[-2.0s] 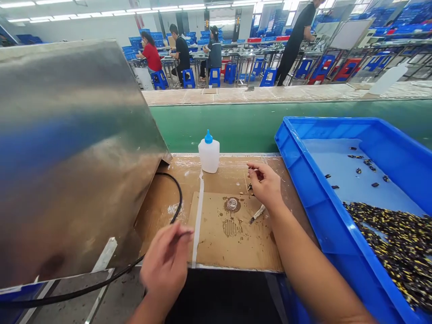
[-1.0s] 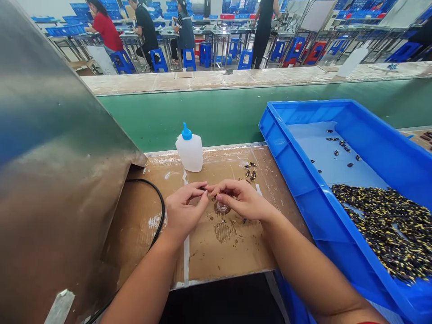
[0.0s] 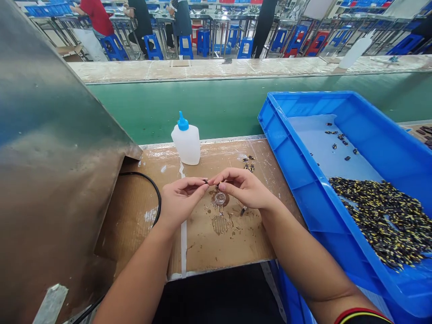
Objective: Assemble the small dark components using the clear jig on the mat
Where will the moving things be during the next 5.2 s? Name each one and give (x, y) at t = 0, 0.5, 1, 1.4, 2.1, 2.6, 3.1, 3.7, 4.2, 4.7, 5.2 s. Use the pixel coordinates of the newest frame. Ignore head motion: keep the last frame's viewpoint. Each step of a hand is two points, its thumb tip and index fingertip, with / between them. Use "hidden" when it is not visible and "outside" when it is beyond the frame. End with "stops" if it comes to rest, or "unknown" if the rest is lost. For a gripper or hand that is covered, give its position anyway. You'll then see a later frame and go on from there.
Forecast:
small dark plastic shell: (205, 181) (207, 185) (201, 178) (201, 178) (194, 182) (199, 184) (201, 186) (204, 185) stops
small black and yellow component: (218, 186) (221, 192) (218, 199) (219, 197) (219, 186) (207, 187) stops
left hand: (208, 187)/(205, 185) (209, 190)/(206, 189) (204, 184)/(201, 183) (203, 183)/(201, 183) (194, 184)/(191, 187) (200, 188)/(194, 186) (201, 187)/(197, 187) (203, 188)/(200, 186) stops
right hand: (218, 186)/(215, 185) (221, 191)/(218, 191) (222, 197)/(216, 200) (223, 194)/(218, 197) (220, 186)/(221, 185) (212, 194)/(210, 191) (212, 194)/(209, 190) (213, 193)/(209, 191) stops

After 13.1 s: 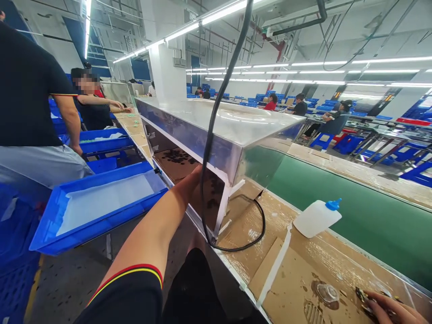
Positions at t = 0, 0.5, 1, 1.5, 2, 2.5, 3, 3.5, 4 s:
small dark plastic shell: hidden hidden (205, 255) (343, 266) (335, 254) (333, 253) (330, 246) (334, 250) (334, 250)
small black and yellow component: hidden hidden (375, 285) (368, 280) (354, 274) (351, 276) (361, 286) (344, 281) (339, 281)

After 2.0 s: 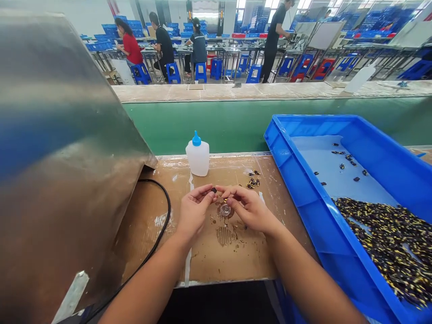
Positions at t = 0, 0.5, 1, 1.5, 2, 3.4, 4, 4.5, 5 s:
small dark plastic shell: (214, 190) (212, 191) (208, 188) (210, 190) (209, 190) (210, 194) (216, 198) stops
small black and yellow component: (225, 199) (224, 203) (235, 196) (225, 206) (223, 209) (232, 197) (223, 201) stops
left hand: (217, 192)/(212, 186) (215, 193)/(213, 195) (210, 192)/(206, 191) (211, 194)/(209, 195) (210, 194)/(210, 195) (211, 195)/(208, 197) (216, 201)/(214, 201) stops
right hand: (227, 200)/(222, 201) (227, 203)/(221, 204) (237, 196)/(235, 196) (231, 205)/(225, 207) (230, 207)/(224, 210) (237, 196)/(233, 196) (226, 207)/(226, 202) stops

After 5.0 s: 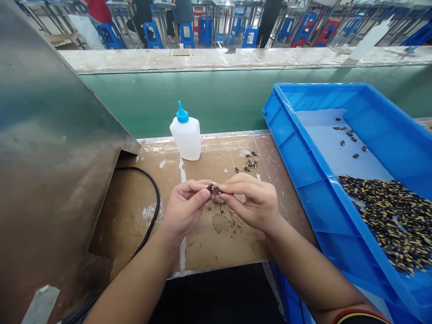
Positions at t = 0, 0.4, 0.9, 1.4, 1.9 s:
small dark plastic shell: (211, 188) (214, 188) (214, 187) (215, 186) (218, 182)
small black and yellow component: (217, 191) (217, 190) (216, 190) (218, 187) (223, 182)
left hand: (211, 192)/(207, 192) (211, 193)/(209, 192) (212, 193)/(210, 193) (214, 193)/(216, 191) (217, 194)/(219, 187)
right hand: (222, 195)/(219, 192) (222, 195)/(219, 192) (222, 196)/(220, 194) (222, 192)/(220, 191) (230, 186)/(227, 186)

